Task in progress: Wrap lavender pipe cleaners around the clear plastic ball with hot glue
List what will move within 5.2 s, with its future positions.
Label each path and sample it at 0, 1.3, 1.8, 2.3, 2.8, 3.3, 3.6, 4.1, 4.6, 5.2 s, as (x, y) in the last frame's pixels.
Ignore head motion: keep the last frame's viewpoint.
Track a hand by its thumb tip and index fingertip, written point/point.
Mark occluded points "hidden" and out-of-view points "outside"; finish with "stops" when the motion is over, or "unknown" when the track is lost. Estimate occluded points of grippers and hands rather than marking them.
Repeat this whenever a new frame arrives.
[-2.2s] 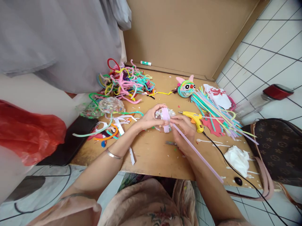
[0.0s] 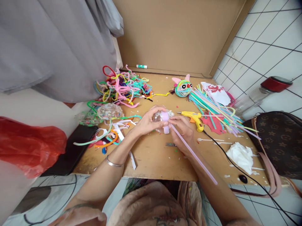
lavender pipe cleaners: (188, 147) (184, 149) (183, 150) (189, 146) (189, 146) (189, 146) (190, 146) (177, 144) (173, 115) (168, 108)
yellow hot glue gun: (194, 118) (194, 118) (194, 118) (194, 118) (194, 118) (194, 118) (194, 118) (194, 118) (191, 115) (197, 107)
left hand: (168, 123)/(166, 112) (169, 137)/(169, 115) (166, 130)/(169, 114) (167, 131)/(165, 111) (167, 132)/(166, 112) (167, 132)/(167, 113) (168, 131)/(168, 114) (167, 129)/(163, 111) (165, 125)/(161, 110) (166, 125)/(162, 111)
right hand: (171, 125)/(167, 123) (171, 124)/(167, 121) (170, 125)/(168, 120) (172, 125)/(168, 125) (172, 124)/(166, 125) (172, 125)/(167, 125) (172, 124)/(167, 125) (179, 120)/(175, 117) (188, 116)/(199, 119) (196, 113)/(202, 110)

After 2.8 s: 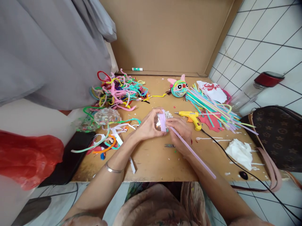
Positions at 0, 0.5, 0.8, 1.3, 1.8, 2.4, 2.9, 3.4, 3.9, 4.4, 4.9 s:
lavender pipe cleaners: (187, 146) (188, 146) (188, 145) (176, 144) (169, 116) (164, 109) (162, 121) (166, 120) (165, 121) (162, 125) (160, 125)
yellow hot glue gun: (192, 117) (192, 117) (192, 117) (192, 117) (189, 114) (193, 106) (184, 108) stops
left hand: (165, 133)/(163, 113) (165, 133)/(164, 114) (166, 133)/(165, 116) (165, 130)/(160, 112) (163, 127)/(157, 112) (163, 126)/(158, 112) (164, 129)/(160, 114) stops
right hand: (169, 125)/(163, 126) (169, 126)/(164, 127) (169, 125)/(164, 127) (175, 121)/(172, 118) (186, 116)/(196, 118) (192, 113)/(199, 109) (184, 116)/(191, 110) stops

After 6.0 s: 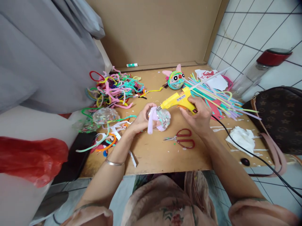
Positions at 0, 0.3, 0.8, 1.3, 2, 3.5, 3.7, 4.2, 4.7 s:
lavender pipe cleaners: (151, 119) (151, 121) (152, 121) (150, 121) (155, 118) (175, 134) (176, 134) stops
yellow hot glue gun: (179, 100) (179, 100) (179, 100) (179, 99) (186, 105) (188, 109) stops
right hand: (181, 108)/(185, 103) (181, 107)/(185, 103) (181, 108)/(184, 103) (181, 108)/(185, 102) (186, 108)/(191, 106) (164, 122)/(159, 122) stops

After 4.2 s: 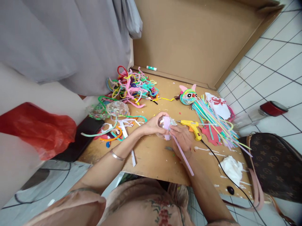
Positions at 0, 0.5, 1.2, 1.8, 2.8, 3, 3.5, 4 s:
lavender pipe cleaners: (180, 149) (180, 149) (181, 150) (180, 150) (178, 149) (176, 148) (170, 141) (165, 130)
left hand: (168, 133)/(168, 119) (168, 134)/(169, 118) (171, 134)/(171, 118) (171, 133)/(171, 121) (170, 140)/(172, 123) (170, 144)/(173, 122) (168, 137)/(170, 120) (168, 139)/(169, 121)
right hand: (171, 133)/(169, 133) (171, 134)/(169, 133) (172, 134)/(169, 133) (171, 133)/(169, 132) (171, 133)/(170, 131) (171, 133)/(170, 131) (173, 133)/(173, 126) (181, 128)/(178, 126)

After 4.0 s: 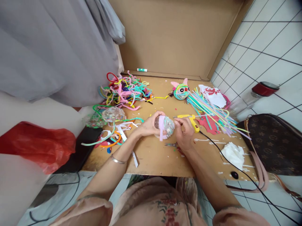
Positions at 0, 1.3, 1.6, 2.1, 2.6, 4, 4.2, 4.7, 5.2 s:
lavender pipe cleaners: (161, 127) (162, 128) (157, 123) (155, 121) (157, 124) (160, 122) (160, 122) (159, 124) (159, 125)
yellow hot glue gun: (191, 120) (191, 120) (191, 120) (187, 118) (187, 119) (188, 118) (188, 118) (189, 114) (185, 115)
right hand: (177, 122)/(173, 121) (181, 118)/(181, 124) (184, 117)/(187, 111) (184, 120)/(193, 120) (184, 121)/(193, 119) (186, 122)/(195, 120) (187, 121)/(195, 119) (184, 118)/(192, 116) (182, 119)/(189, 118)

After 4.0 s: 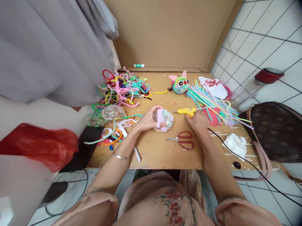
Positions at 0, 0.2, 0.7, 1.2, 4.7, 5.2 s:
right hand: (186, 115)/(195, 113) (188, 115)/(196, 112) (184, 111)/(192, 109) (182, 112)/(189, 111) outside/(99, 171) (181, 123)/(179, 123)

